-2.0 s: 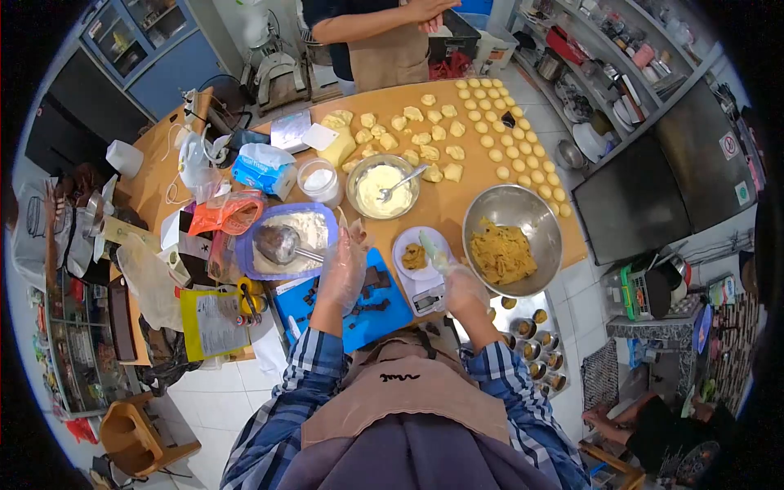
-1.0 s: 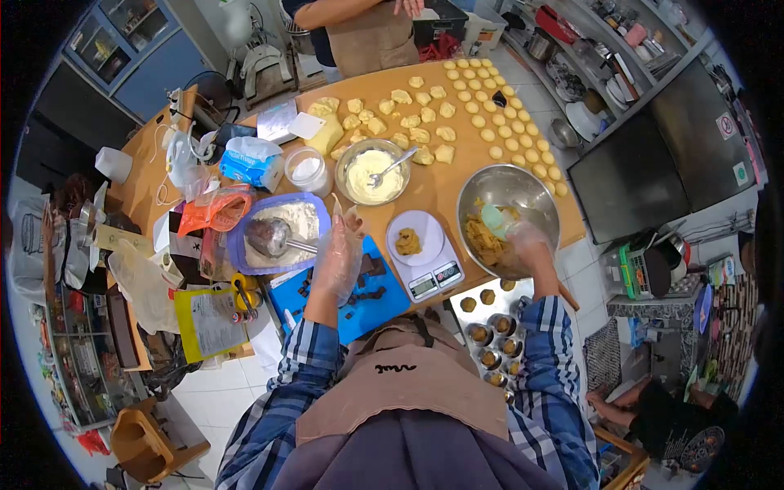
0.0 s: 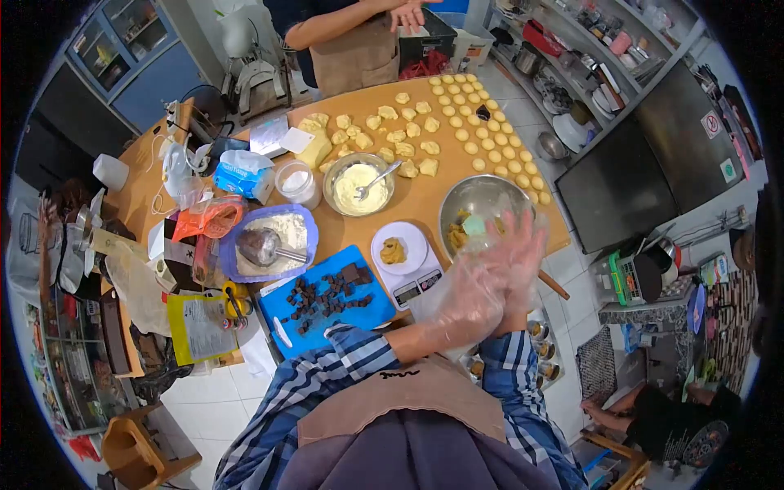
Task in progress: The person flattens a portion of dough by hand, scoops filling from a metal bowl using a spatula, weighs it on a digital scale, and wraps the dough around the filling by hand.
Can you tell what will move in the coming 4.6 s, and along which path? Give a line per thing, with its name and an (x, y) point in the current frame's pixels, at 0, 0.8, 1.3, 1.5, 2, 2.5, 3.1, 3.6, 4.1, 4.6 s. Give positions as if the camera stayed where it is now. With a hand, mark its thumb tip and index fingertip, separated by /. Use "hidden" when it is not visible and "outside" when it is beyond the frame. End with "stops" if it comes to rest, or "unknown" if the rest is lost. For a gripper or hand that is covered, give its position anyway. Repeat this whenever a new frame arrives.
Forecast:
portion of golden-brown dough: (392, 251) (393, 248) (394, 246) (390, 241) (398, 247) (406, 241) (403, 242) (404, 235) (371, 272) (401, 289)
left hand: (502, 296)/(507, 289) (323, 274)/(308, 259) (312, 266)/(308, 259) (317, 253)/(344, 255) (333, 251)/(367, 254) (306, 267)/(337, 266) (310, 261)/(341, 262) (311, 261)/(341, 263) (333, 244)/(383, 236) (357, 247)/(424, 246)
right hand: (546, 226)/(522, 210) (383, 252)/(385, 246) (398, 241)/(397, 236) (395, 238)/(397, 229) (401, 250)/(403, 239) (407, 238)/(403, 236) (409, 239)/(405, 235) (407, 233)/(406, 225) (381, 296)/(375, 255) (454, 306)/(449, 251)

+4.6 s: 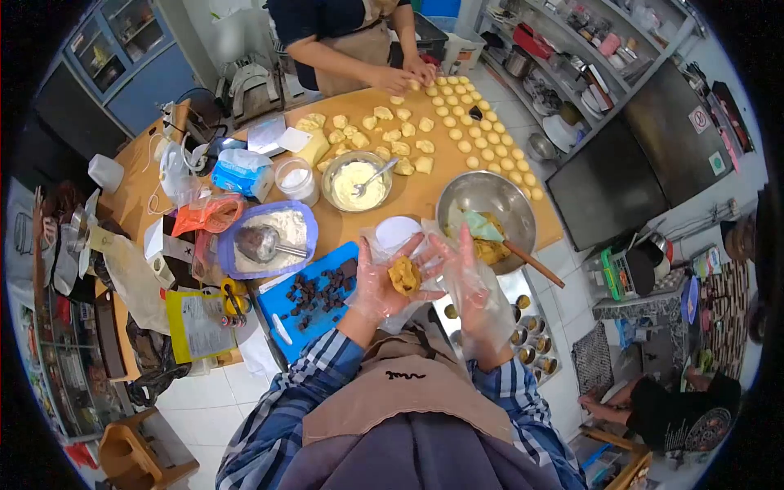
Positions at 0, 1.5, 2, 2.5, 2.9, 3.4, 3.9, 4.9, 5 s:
portion of golden-brown dough: (404, 276) (420, 294) (436, 299) (427, 287) (437, 301) (437, 282) (437, 291) (423, 289) (424, 285)
left hand: (360, 237)/(425, 236) (378, 244)/(444, 245) (393, 245)/(460, 251) (386, 245)/(449, 242) (405, 242)/(469, 253) (392, 234)/(454, 233) (402, 230)/(471, 249) (379, 237)/(450, 233) (371, 236)/(442, 227)
right hand: (461, 283)/(452, 234) (462, 308)/(466, 255) (496, 297)/(474, 251) (463, 314)/(477, 260) (448, 330)/(444, 269) (447, 329)/(470, 257) (478, 295)/(500, 235) (472, 304)/(468, 253) (464, 299)/(467, 248)

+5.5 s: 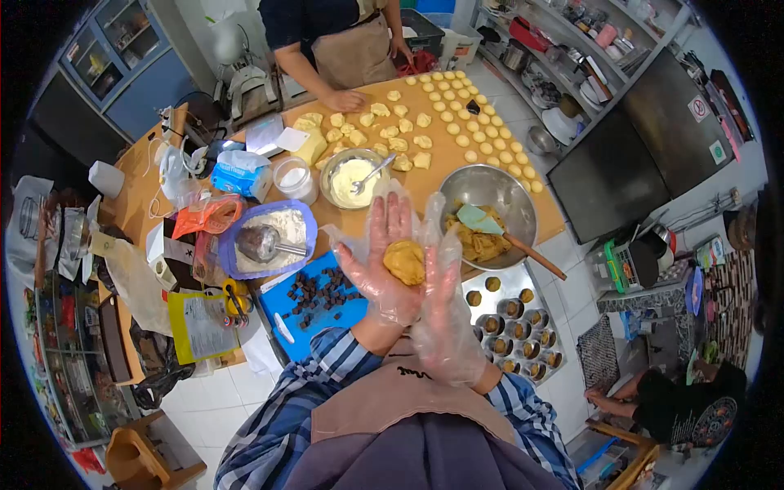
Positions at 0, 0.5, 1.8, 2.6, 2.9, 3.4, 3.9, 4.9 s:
portion of golden-brown dough: (405, 262) (415, 261) (472, 281) (413, 321) (405, 300) (396, 308) (479, 322) (517, 317)
left hand: (330, 244)/(381, 196) (335, 235)/(398, 188) (469, 266)/(456, 185) (378, 311)/(426, 292) (315, 255)/(362, 240) (364, 253)/(428, 264) (456, 260)/(517, 283) (483, 266)/(543, 262)
right hand: (403, 323)/(447, 247) (444, 317)/(467, 238) (523, 281)/(465, 251) (458, 283)/(394, 295) (441, 296)/(402, 277) (445, 335)/(418, 286) (560, 335)/(524, 303) (569, 344)/(567, 304)

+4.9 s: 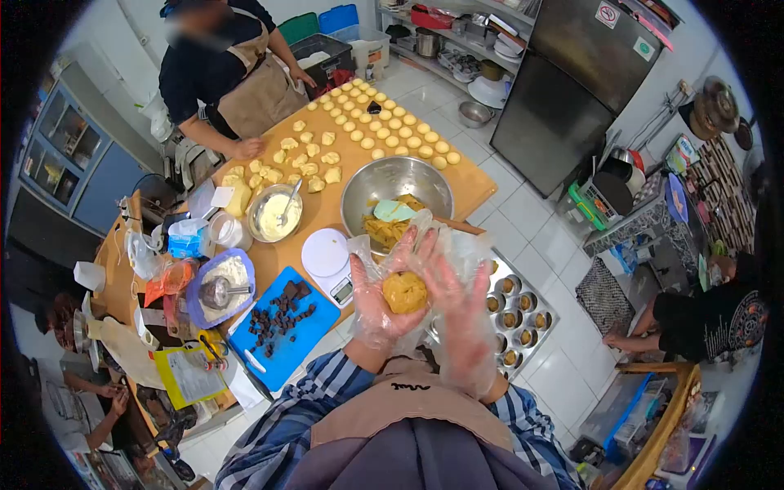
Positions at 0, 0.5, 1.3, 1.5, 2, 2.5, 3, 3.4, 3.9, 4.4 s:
portion of golden-brown dough: (404, 292) (388, 286) (350, 311) (342, 323) (376, 335) (446, 327) (506, 285) (494, 289) (489, 286) (431, 281)
left hand: (348, 253)/(416, 228) (307, 276)/(365, 215) (310, 261)/(383, 251) (306, 265)/(376, 265) (355, 266)/(420, 282) (439, 254)/(492, 281) (491, 245)/(497, 235) (488, 279)/(501, 247) (427, 250)/(450, 222) (400, 245)/(442, 242)
right hand: (460, 305)/(459, 262) (415, 334)/(444, 272) (341, 363)/(352, 292) (399, 359)/(371, 302) (432, 357)/(428, 271) (473, 322)/(477, 265) (547, 283)/(507, 260) (539, 269)/(488, 264) (533, 263)/(480, 259) (456, 295)/(461, 247)

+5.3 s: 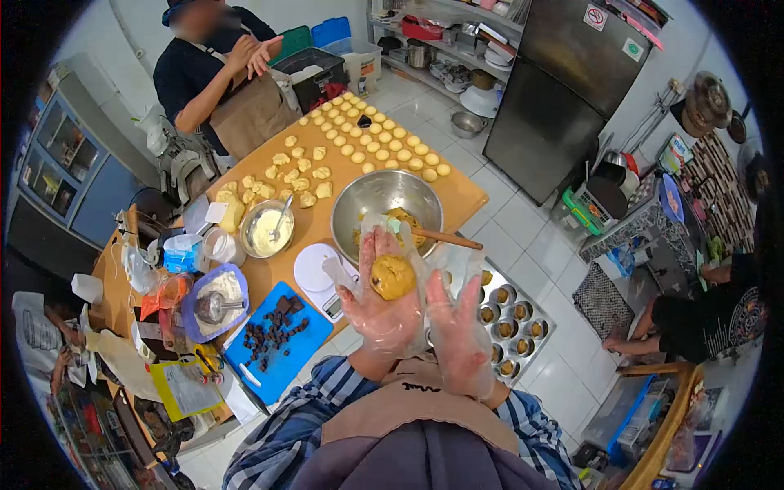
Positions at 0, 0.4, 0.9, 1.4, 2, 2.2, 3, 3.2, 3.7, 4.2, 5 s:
portion of golden-brown dough: (392, 277) (406, 284) (427, 293) (433, 300) (440, 307) (443, 313) (442, 335) (417, 292) (455, 275) (457, 299) (484, 289)
left hand: (335, 290)/(373, 234) (341, 278)/(400, 233) (369, 259)/(440, 241) unknown
right hand: (443, 342)/(444, 279) (442, 315)/(446, 276) (492, 337)/(500, 265) (499, 326)/(503, 249) (496, 325)/(508, 243) (495, 299)/(500, 237) (456, 318)/(440, 256) (459, 296)/(466, 242) (505, 265)/(453, 255) (502, 275)/(449, 276) (482, 286)/(481, 285)

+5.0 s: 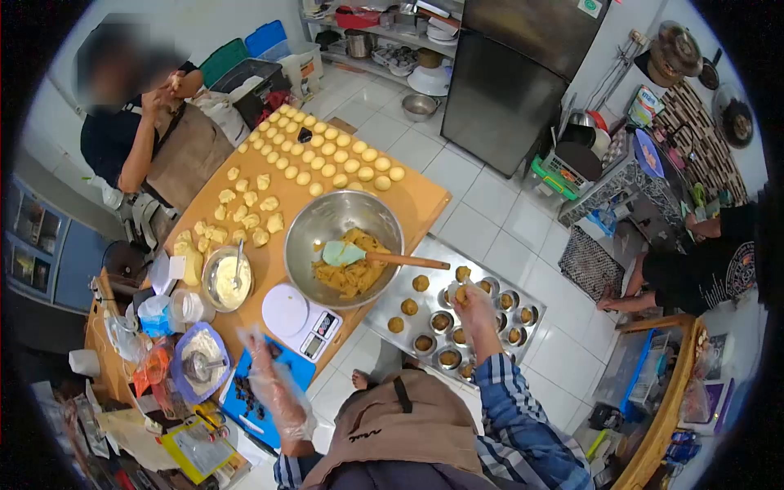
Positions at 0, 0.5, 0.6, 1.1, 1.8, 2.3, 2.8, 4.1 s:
mint green spatula with wooden handle: (375, 257) (375, 257) (375, 257) (375, 257) (370, 256) (386, 216) (372, 244) (366, 282)
left hand: (268, 364)/(257, 337) (228, 369)/(194, 352) (231, 366)/(196, 350) unknown
right hand: (459, 293)/(458, 292) (439, 263)/(440, 260) (435, 258)/(436, 255) (428, 259)/(436, 248) (368, 267)/(368, 260) (371, 230)/(372, 227) (364, 259)/(363, 254) (350, 284)/(356, 282)

